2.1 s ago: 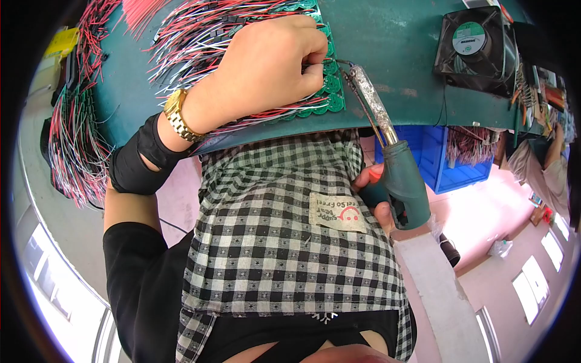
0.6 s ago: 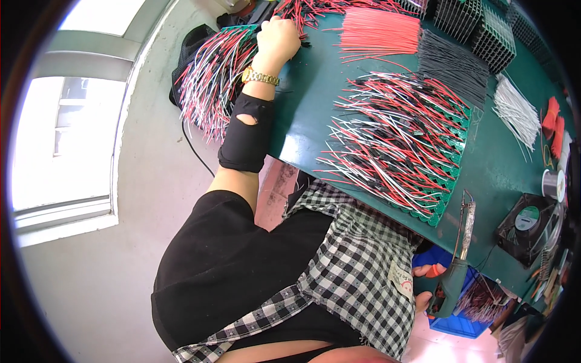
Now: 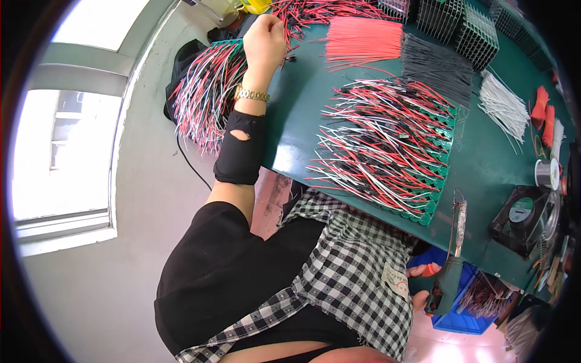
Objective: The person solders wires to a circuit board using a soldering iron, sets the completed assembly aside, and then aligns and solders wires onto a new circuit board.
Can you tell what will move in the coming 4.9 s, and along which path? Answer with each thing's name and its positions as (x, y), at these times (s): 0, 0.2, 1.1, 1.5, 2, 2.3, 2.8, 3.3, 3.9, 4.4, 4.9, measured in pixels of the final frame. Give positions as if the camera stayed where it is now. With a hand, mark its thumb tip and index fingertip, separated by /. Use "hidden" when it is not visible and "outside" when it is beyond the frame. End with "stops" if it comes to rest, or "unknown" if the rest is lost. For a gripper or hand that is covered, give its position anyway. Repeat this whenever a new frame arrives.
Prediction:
green-handled soldering gun: (452, 267) (448, 270) (433, 278) (428, 277) (439, 284) (437, 284) (426, 279) (439, 280) (446, 271) (440, 275) (434, 290)
red and black connector lead: (275, 22) (309, 16) (419, 190) (419, 190) (419, 188) (421, 193) (422, 192) (423, 191) hidden hidden hidden
red and black connector lead: hidden hidden hidden hidden hidden hidden hidden hidden (296, 44) (361, 58) (417, 203)
left hand: (282, 23)/(279, 26) (305, 19)/(304, 21) (418, 187)/(419, 184) (419, 187)/(420, 184) (421, 187)/(420, 185) (423, 193)/(423, 188) unknown
right hand: (417, 301)/(437, 264) (417, 298)/(435, 264) (411, 298)/(415, 274) (391, 299)/(410, 279) (406, 298)/(418, 279) (414, 301)/(410, 283) (391, 298)/(408, 279) (411, 298)/(425, 270) (419, 291)/(439, 262) (420, 300)/(436, 274) (409, 303)/(408, 283)

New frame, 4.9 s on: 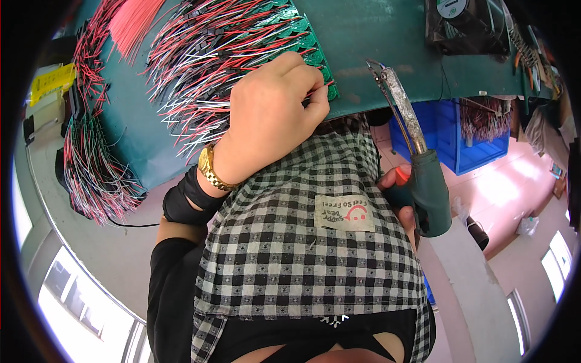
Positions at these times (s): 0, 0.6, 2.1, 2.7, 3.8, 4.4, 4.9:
green-handled soldering gun: (426, 167) (410, 172) (409, 169) (428, 176) (409, 174) (439, 180) (443, 155)
red and black connector lead: (316, 91) (308, 95) (315, 93) (314, 95) (317, 91) (316, 87) (279, 121)
left hand: (315, 86)/(311, 84) (308, 91)/(303, 88) (311, 89)/(307, 86) (314, 90)/(307, 91) (314, 86)/(310, 85) (313, 85)/(309, 84) (293, 17)/(285, 12)
right hand: (405, 207)/(390, 177) (397, 201)/(387, 184) (393, 178)/(393, 184) (400, 204)/(395, 183) (388, 187)/(378, 170) (411, 216)/(407, 171) (421, 201)/(423, 149)

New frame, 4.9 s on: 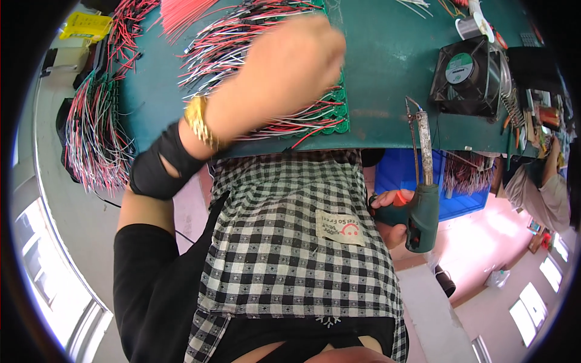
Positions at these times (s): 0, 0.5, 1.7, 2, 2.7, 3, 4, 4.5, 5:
green-handled soldering gun: (426, 196) (421, 190) (419, 196) (420, 201) (424, 199) (426, 201) (433, 191) (437, 186) (424, 145)
green circuit panel with soldered wires: (300, 111) (300, 111) (300, 111) (300, 111) (300, 111) (300, 111) (313, 99) (238, 55) (42, 156)
green circuit panel with soldered wires: (259, 32) (279, 40) (213, 43) (249, 21) outside outside (308, 79) (219, 35) (36, 157)
left hand: (333, 57)/(328, 50) (313, 23)/outside unknown
right hand: (402, 233)/(409, 189) (398, 225)/(405, 184) (395, 232)/(402, 188) (396, 234)/(403, 192) (399, 230)/(407, 191) (398, 231)/(408, 191) (409, 222)/(415, 183) (411, 221)/(416, 180) (412, 188)/(405, 143)

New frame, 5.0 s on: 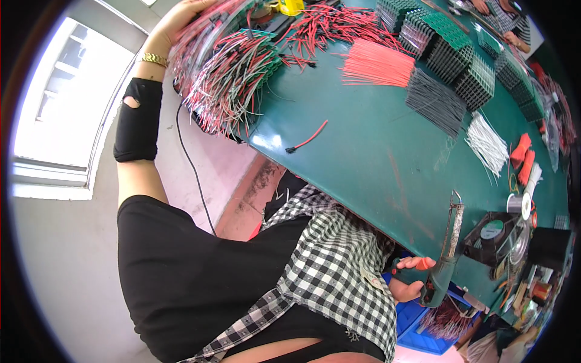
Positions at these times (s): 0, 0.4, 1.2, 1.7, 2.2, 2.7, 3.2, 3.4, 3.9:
green-handled soldering gun: (444, 267) (447, 264) (445, 258) (442, 256) (434, 261) (447, 258) (448, 248) stops
green circuit panel with soldered wires: (212, 36) (222, 59) stops
green circuit panel with soldered wires: (205, 30) (216, 54) stops
bare green circuit panel: hidden hidden hidden (459, 33) (466, 51) (404, 183) (410, 185) stops
left hand: (208, 0)/outside (214, 30)/(210, 23) (340, 47)/(342, 41) (456, 27)/outside (457, 79)/(459, 31) (394, 205)/(416, 164) (409, 115)/(414, 100) (406, 75)/(408, 73) (412, 86)/(417, 84)
right hand: (421, 290)/(432, 260) (425, 286)/(431, 257) (425, 281)/(428, 255) (420, 278)/(424, 253) (411, 280)/(419, 254) (427, 274)/(431, 250) (429, 268)/(430, 243) stops

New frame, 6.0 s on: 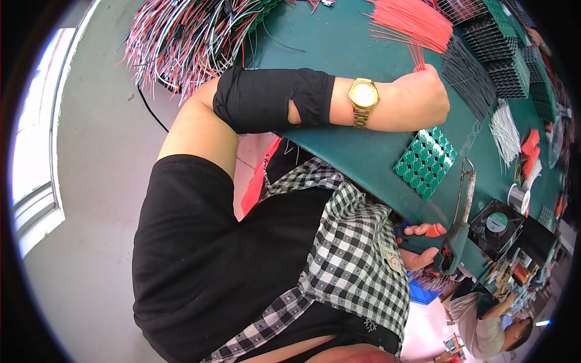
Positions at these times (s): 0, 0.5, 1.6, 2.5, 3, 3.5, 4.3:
green-handled soldering gun: (458, 232) (457, 227) (439, 203) (444, 223) (433, 213) (429, 212) (442, 231)
small bunch of red wires: (418, 60) (416, 80) (414, 101) (414, 97) (414, 108) stops
left hand: (416, 102)/(413, 99) (427, 91)/(425, 86) (420, 115)/(419, 109) (418, 110)/(418, 105) (423, 124)/(423, 118) (421, 124)/(421, 118) (431, 121)/(435, 115)
right hand: (437, 257)/(440, 223) (436, 251)/(439, 221) (415, 232)/(412, 215) (423, 254)/(426, 218) (415, 245)/(408, 214) (410, 241)/(401, 217) (419, 258)/(425, 223)

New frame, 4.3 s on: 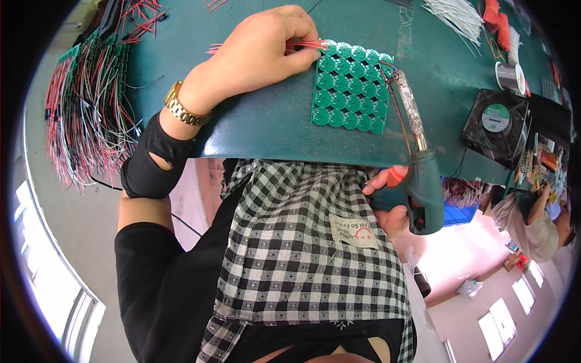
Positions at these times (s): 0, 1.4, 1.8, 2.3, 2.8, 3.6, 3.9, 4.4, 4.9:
green-handled soldering gun: (423, 165) (392, 160) (408, 167) (417, 182) (395, 174) (406, 184) (406, 187) (395, 181) (393, 179)
small bunch of red wires: (290, 44) (286, 69) (288, 68) (286, 67) (285, 86) (287, 84) (290, 81) (281, 105) (282, 101)
left hand: (322, 44)/(325, 34) (306, 75)/(302, 68) (305, 73)/(303, 68) (304, 71)/(299, 69) (302, 91)/(298, 86) (304, 90)/(300, 85) (294, 88)/(296, 80) (299, 108)/(296, 104) (299, 103)/(298, 99)
right hand: (402, 212)/(400, 162) (376, 210)/(368, 171) (390, 216)/(382, 169) (397, 228)/(392, 178) (383, 223)/(369, 184) (390, 230)/(376, 185) (394, 233)/(378, 190) (385, 228)/(370, 195) (381, 227)/(367, 192)

